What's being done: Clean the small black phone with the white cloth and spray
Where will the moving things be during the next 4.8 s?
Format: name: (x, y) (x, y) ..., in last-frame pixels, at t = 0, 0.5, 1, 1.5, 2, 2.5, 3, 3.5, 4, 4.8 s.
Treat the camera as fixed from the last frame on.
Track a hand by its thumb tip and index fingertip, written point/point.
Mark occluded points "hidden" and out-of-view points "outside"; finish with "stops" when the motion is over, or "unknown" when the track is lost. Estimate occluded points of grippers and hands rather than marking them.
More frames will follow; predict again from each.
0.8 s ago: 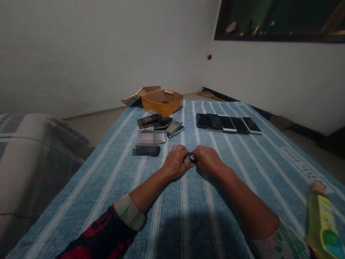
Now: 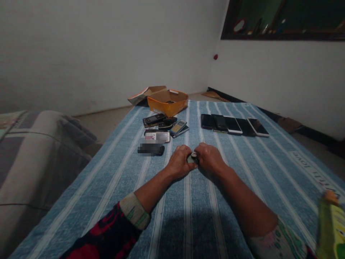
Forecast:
white cloth: (194, 154) (196, 155) (200, 149) (197, 157) (196, 157) (193, 157) (193, 157) (195, 159) (205, 146) (195, 157)
right hand: (197, 154)/(196, 157) (199, 155)/(198, 157) (203, 149)/(199, 149) (201, 157)/(199, 159) (200, 158)/(198, 158) (196, 158)/(195, 157) (195, 159)/(194, 157) (198, 160)/(197, 160) (206, 147)/(203, 148) (198, 156)/(196, 158)

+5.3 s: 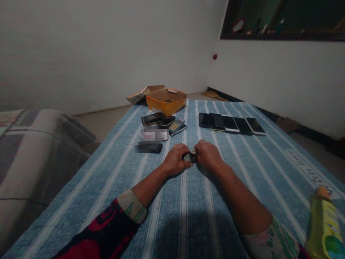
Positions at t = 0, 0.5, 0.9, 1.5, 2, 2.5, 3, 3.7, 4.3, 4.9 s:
white cloth: (194, 152) (201, 146) (193, 159) (195, 152) (195, 153) (194, 153) (196, 153) (199, 150) (205, 148) (198, 156)
right hand: (197, 151)/(195, 154) (202, 147)/(200, 150) (196, 159)/(194, 162) (199, 151)/(196, 153) (199, 153)/(196, 154) (199, 154)/(196, 155) (201, 153)/(198, 155) (203, 150)/(200, 153) (205, 149)/(203, 153) (202, 155)/(199, 159)

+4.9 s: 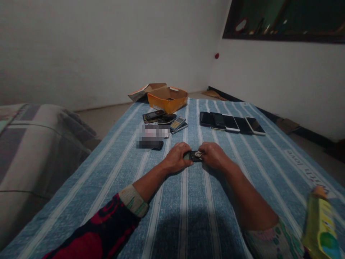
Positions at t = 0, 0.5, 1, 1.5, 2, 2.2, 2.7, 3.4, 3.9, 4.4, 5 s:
white cloth: (198, 154) (194, 153) (194, 154) (194, 153) (191, 153) (192, 149) (191, 150) (193, 151) (194, 150) (197, 147) (196, 153)
right hand: (202, 153)/(199, 156) (199, 154)/(197, 156) (198, 154)/(195, 156) (198, 153)/(196, 155) (195, 154)/(194, 156) (195, 149)/(194, 151) (194, 149)/(193, 151) (196, 149)/(194, 153) (197, 148)/(195, 151) (200, 147)/(198, 149) (199, 153)/(196, 155)

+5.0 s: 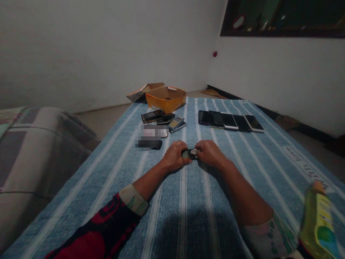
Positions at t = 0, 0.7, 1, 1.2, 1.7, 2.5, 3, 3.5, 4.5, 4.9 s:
white cloth: (194, 152) (191, 151) (196, 152) (193, 152) (192, 151) (197, 150) (198, 149) (199, 151) (202, 142) (203, 145)
right hand: (197, 151)/(195, 154) (195, 153)/(193, 153) (199, 152)/(196, 155) (198, 152)/(196, 153) (198, 152)/(195, 153) (200, 150)/(198, 152) (201, 150)/(198, 152) (202, 151)/(200, 153) (199, 140)/(198, 140) (205, 141)/(202, 141)

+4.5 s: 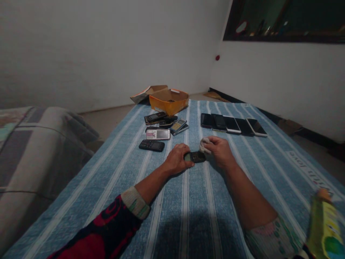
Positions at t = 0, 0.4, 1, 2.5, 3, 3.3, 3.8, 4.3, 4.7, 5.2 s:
white cloth: (205, 145) (207, 149) (206, 150) (198, 150) (194, 150) (195, 150) (193, 151) stops
left hand: (193, 165)/(191, 158) (192, 165)/(191, 157) (192, 165)/(191, 157) (193, 152)/(189, 160) (188, 145)/(185, 156) (186, 143)/(184, 151) (192, 152)/(190, 156) (195, 153)/(196, 157) (190, 150)/(189, 154) (187, 145)/(186, 151)
right hand: (202, 144)/(201, 143) (209, 145)/(205, 144) (208, 150)/(205, 146) (198, 148)/(195, 144) (197, 146)/(196, 144) (199, 144)/(198, 143) (201, 142)/(195, 146) (197, 149)/(194, 151) (200, 146)/(194, 148) (199, 149)/(192, 148)

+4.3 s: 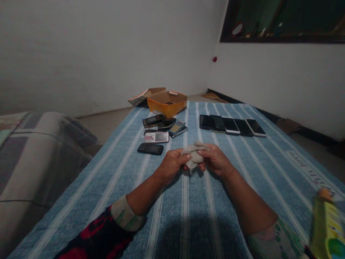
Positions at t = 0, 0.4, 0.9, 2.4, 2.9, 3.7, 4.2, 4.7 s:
left hand: (195, 156)/(195, 160) (190, 153)/(189, 157) (186, 148)/(186, 154) (183, 154)/(182, 152) unknown
right hand: (196, 151)/(194, 154) (199, 148)/(194, 150) (199, 151)/(192, 150) (197, 149)/(193, 147) (201, 145)/(198, 140) (207, 144)/(207, 138) (213, 139)/(212, 136) (202, 146)/(202, 136)

